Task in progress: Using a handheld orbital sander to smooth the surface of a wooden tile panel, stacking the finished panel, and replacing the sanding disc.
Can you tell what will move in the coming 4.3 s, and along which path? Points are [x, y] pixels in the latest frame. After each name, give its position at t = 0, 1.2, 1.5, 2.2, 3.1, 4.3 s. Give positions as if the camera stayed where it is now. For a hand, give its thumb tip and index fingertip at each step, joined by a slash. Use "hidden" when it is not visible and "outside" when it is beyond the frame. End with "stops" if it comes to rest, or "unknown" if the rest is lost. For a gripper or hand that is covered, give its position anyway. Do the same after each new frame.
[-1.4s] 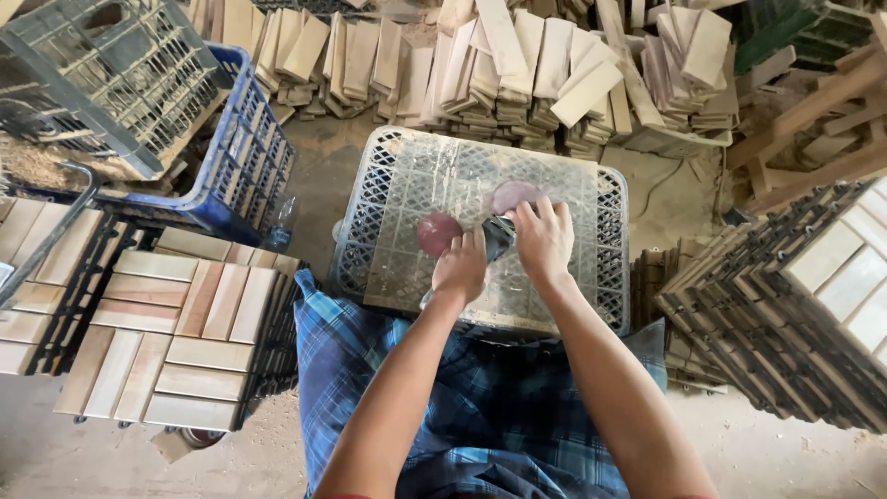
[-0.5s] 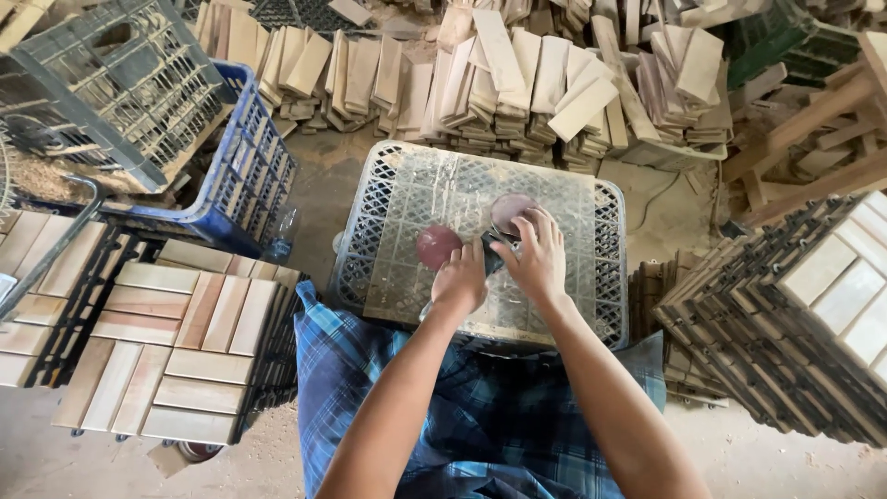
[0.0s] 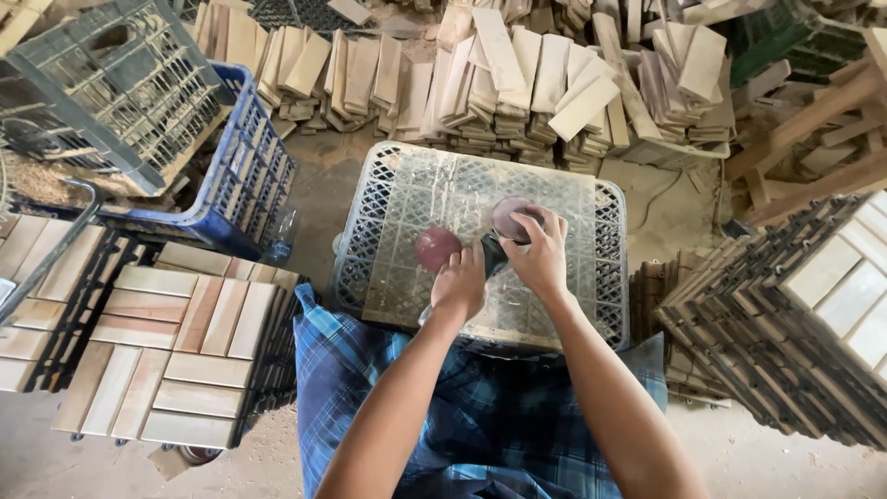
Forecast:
worn pale purple sanding disc: [517, 218] [540, 197] [546, 199] [568, 209] [526, 208] [528, 205]
left hand: [482, 289]/[474, 245] [471, 279]/[473, 246] [471, 280]/[472, 246] [472, 288]/[471, 245] [471, 274]/[470, 242] [471, 277]/[469, 242]
right hand: [501, 241]/[513, 217] [553, 191]/[555, 206] [559, 193]/[561, 208] [590, 213]/[586, 209] [540, 219]/[572, 184] [538, 216]/[555, 204]

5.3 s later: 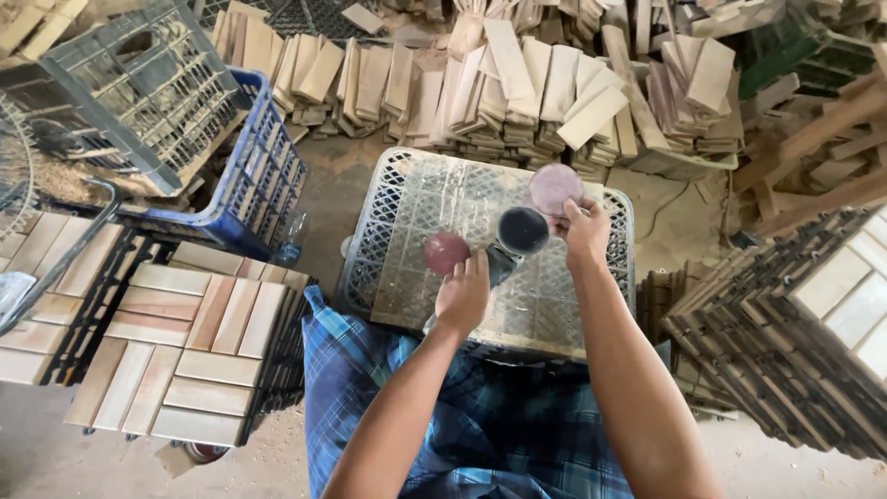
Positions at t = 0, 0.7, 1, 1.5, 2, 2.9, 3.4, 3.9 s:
handheld electric sander: [486, 274] [484, 274] [485, 274] [496, 272] [535, 267] [500, 259] [485, 269] [485, 271]
worn pale purple sanding disc: [556, 189] [634, 255] [629, 257] [616, 258] [611, 248] [576, 242] [585, 247] [585, 247]
left hand: [480, 287]/[479, 254] [483, 294]/[471, 249] [484, 294]/[472, 250] [492, 292]/[478, 248] [530, 286]/[518, 244] [501, 278]/[486, 241] [496, 291]/[475, 266] [410, 276]/[393, 254]
right hand: [569, 201]/[572, 200] [647, 266]/[657, 269] [641, 266]/[652, 270] [625, 268]/[636, 269] [623, 258]/[636, 259] [576, 217]/[586, 207] [452, 233]/[446, 213] [448, 247]/[443, 221]

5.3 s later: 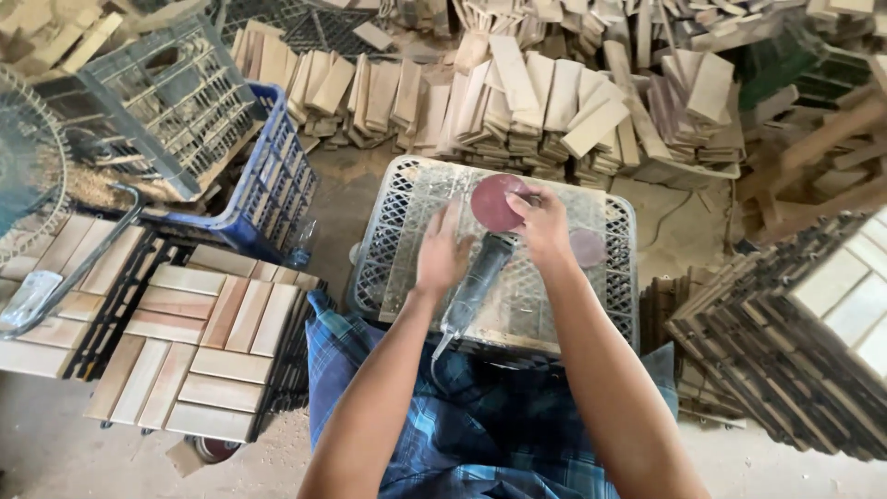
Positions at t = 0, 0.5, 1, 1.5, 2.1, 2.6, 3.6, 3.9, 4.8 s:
dark red sanding disc: [500, 202] [524, 212] [524, 215] [525, 216] [526, 222] [524, 215] [512, 209] stops
left hand: [474, 238]/[459, 199] [503, 205]/[501, 220] [499, 206]/[506, 220] [496, 210]/[507, 202] [501, 219]/[504, 200] [500, 211]/[501, 194] [492, 212]/[495, 190] [491, 215]/[494, 192] [492, 215]/[493, 205]
right hand: [509, 192]/[519, 190] [552, 213]/[549, 200] [552, 209]/[544, 216] [560, 217]/[545, 212] [542, 227]/[554, 207] [543, 217]/[550, 206] [532, 214]/[534, 206] stops

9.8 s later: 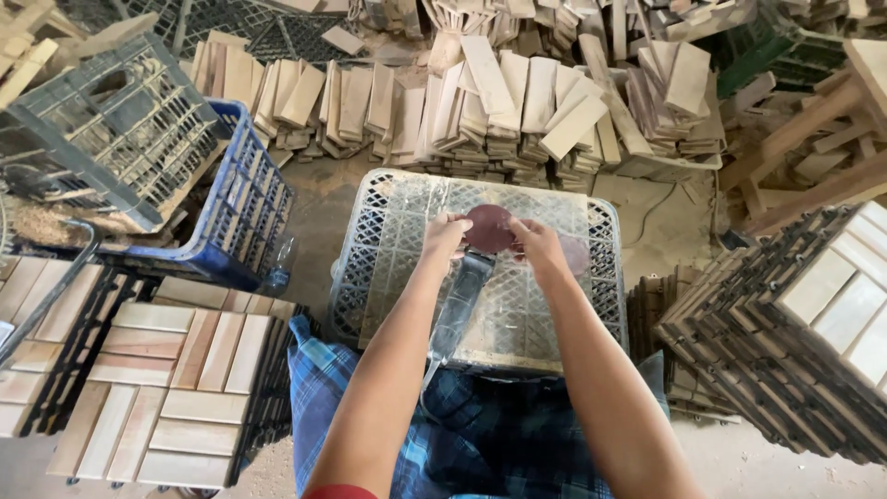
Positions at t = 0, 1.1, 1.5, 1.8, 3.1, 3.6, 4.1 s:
left hand: [471, 221]/[464, 221] [486, 206]/[484, 208] [481, 206]/[479, 208] [469, 217]/[471, 226] [467, 220]/[463, 226] [474, 220]/[466, 224] [475, 213]/[472, 216]
right hand: [512, 221]/[508, 228] [489, 206]/[493, 206] [489, 207]/[492, 206] [507, 214]/[506, 223] [519, 221]/[515, 222] [516, 218]/[516, 218] [512, 220]/[512, 213]

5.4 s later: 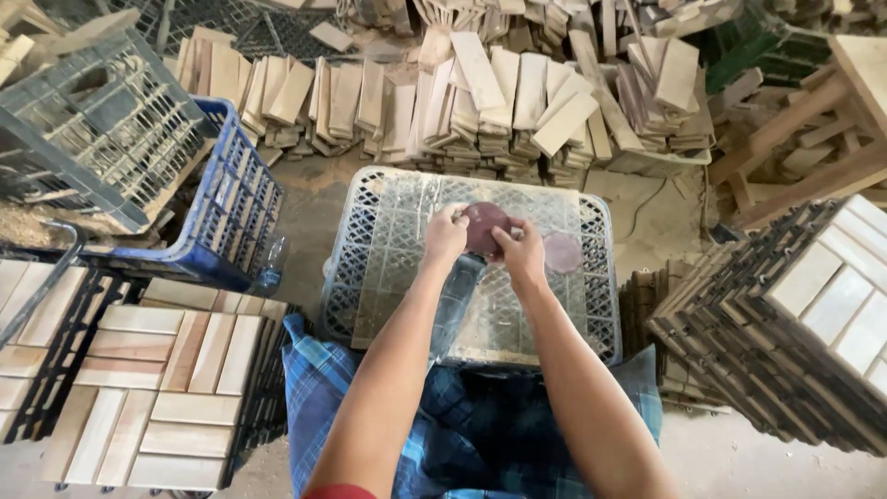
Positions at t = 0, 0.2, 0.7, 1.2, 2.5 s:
handheld electric sander: [462, 284] [462, 283] [467, 275] [484, 281] [494, 262]
dark red sanding disc: [484, 229] [484, 227] [480, 224] [473, 211] [503, 185]
left hand: [466, 216]/[467, 209] [463, 224]/[464, 207] [487, 283]/[449, 253] [521, 275]/[499, 265] [519, 281]/[497, 263]
right hand: [495, 227]/[505, 220] [497, 224]/[503, 216] [500, 222]/[508, 214] [499, 225]/[506, 221] [528, 222]/[522, 205]

